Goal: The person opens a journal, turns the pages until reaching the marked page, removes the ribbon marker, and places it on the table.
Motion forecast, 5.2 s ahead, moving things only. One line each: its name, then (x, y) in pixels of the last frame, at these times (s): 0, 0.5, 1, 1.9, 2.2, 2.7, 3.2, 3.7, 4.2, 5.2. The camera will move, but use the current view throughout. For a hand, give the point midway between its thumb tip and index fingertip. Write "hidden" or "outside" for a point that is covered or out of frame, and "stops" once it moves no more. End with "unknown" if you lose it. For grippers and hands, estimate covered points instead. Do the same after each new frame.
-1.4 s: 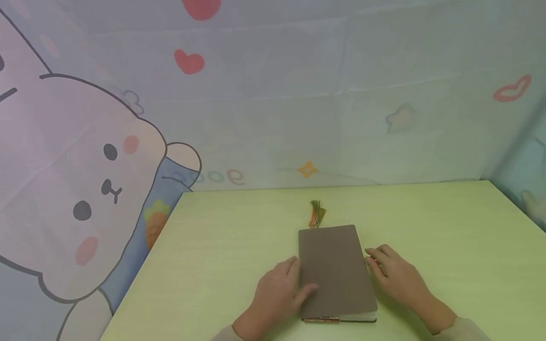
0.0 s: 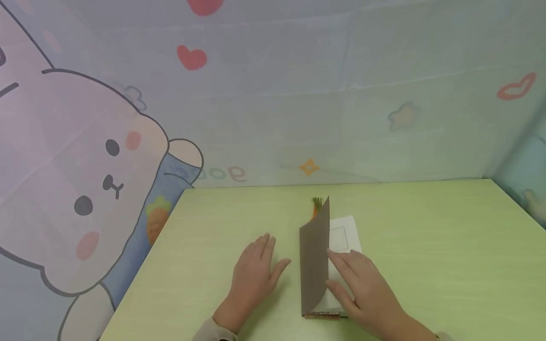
brown-covered journal: (328, 267) (326, 274) (313, 272) (307, 271) (306, 270) (303, 272) (304, 274) stops
left hand: (279, 244) (269, 232) (262, 224) (273, 253) (270, 255) (267, 257) (266, 260) (266, 262) unknown
right hand: (323, 261) (292, 292) (278, 313) (271, 325) (283, 317) (304, 299) (336, 291) (345, 293) (346, 294) (334, 282)

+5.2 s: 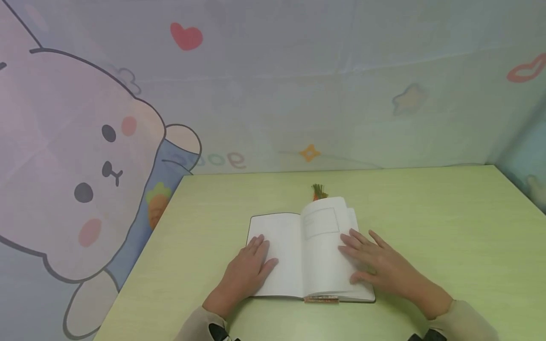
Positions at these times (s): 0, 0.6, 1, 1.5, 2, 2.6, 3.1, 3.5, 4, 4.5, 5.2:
left hand: (270, 246) (270, 245) (271, 243) (268, 239) (261, 235) (253, 226) (270, 225) (280, 238) (277, 241) (277, 243) unknown
right hand: (339, 257) (334, 248) (332, 240) (330, 245) (310, 268) (300, 287) (296, 290) (302, 286) (312, 277) (321, 273) (338, 265)

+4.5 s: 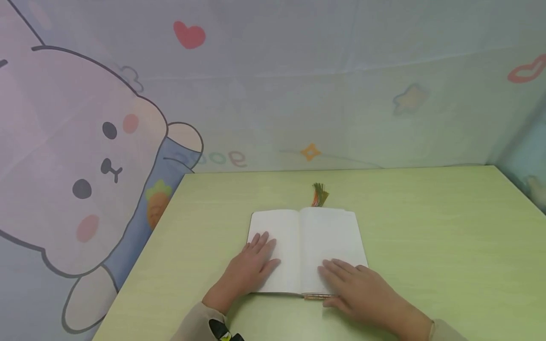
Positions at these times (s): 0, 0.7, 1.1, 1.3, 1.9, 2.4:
right hand: (317, 277) (335, 269) (339, 267) (337, 268) (324, 262) (309, 253)

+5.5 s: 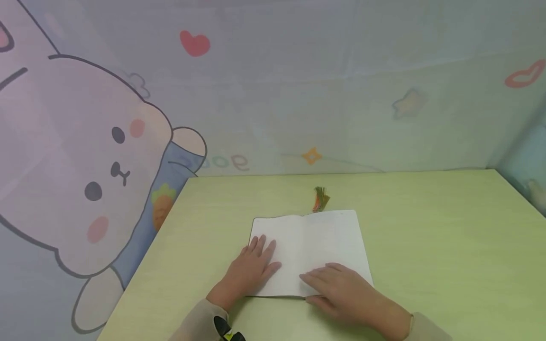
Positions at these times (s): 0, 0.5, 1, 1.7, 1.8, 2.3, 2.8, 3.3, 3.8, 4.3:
right hand: (301, 281) (332, 267) (350, 262) (344, 259) (344, 257) (341, 250) (331, 246) (323, 245) (312, 253) (296, 274)

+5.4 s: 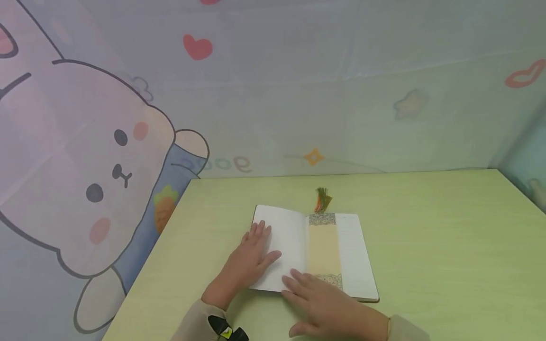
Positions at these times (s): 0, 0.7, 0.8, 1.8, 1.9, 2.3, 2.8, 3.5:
left hand: (272, 235) (276, 244) stops
right hand: (285, 302) (284, 309) (285, 306) (310, 275) (315, 272) (330, 260) (342, 246) unknown

